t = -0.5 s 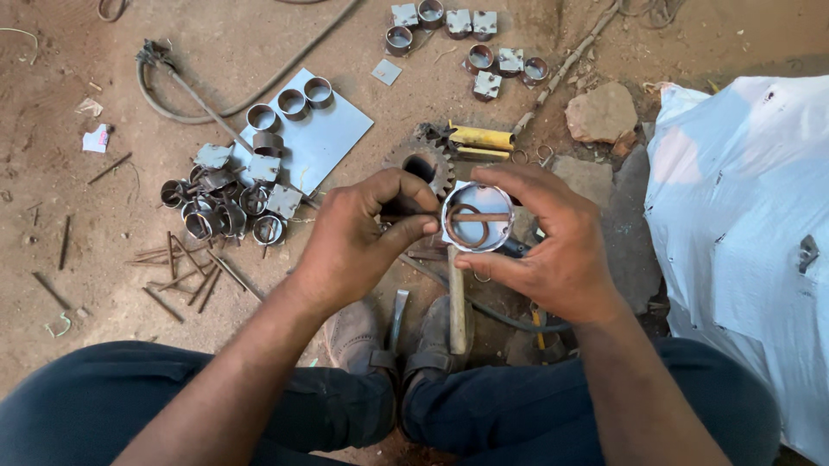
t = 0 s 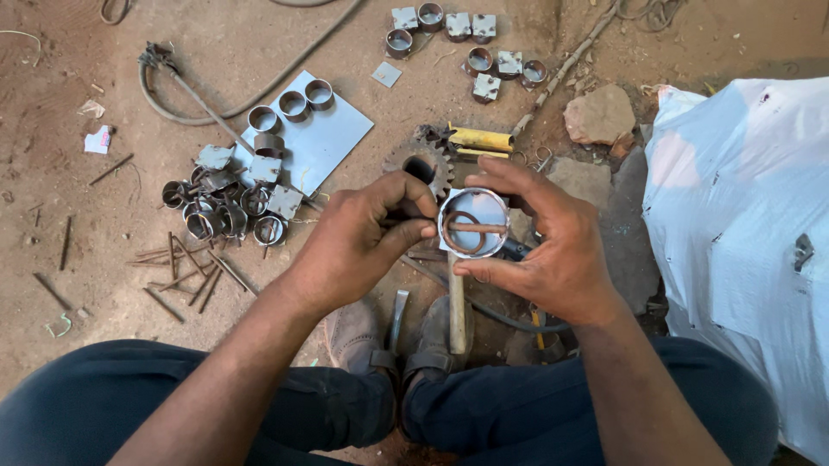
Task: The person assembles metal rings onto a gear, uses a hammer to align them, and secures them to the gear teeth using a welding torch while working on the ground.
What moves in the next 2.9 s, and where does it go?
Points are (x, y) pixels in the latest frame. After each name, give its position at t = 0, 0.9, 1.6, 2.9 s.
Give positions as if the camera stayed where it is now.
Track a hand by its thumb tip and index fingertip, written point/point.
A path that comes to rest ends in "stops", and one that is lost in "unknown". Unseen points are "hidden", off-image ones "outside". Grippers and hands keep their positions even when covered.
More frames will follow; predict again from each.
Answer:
right hand: (455, 274)/(484, 160) (454, 273)/(489, 160) (452, 274)/(496, 154) (465, 268)/(505, 154)

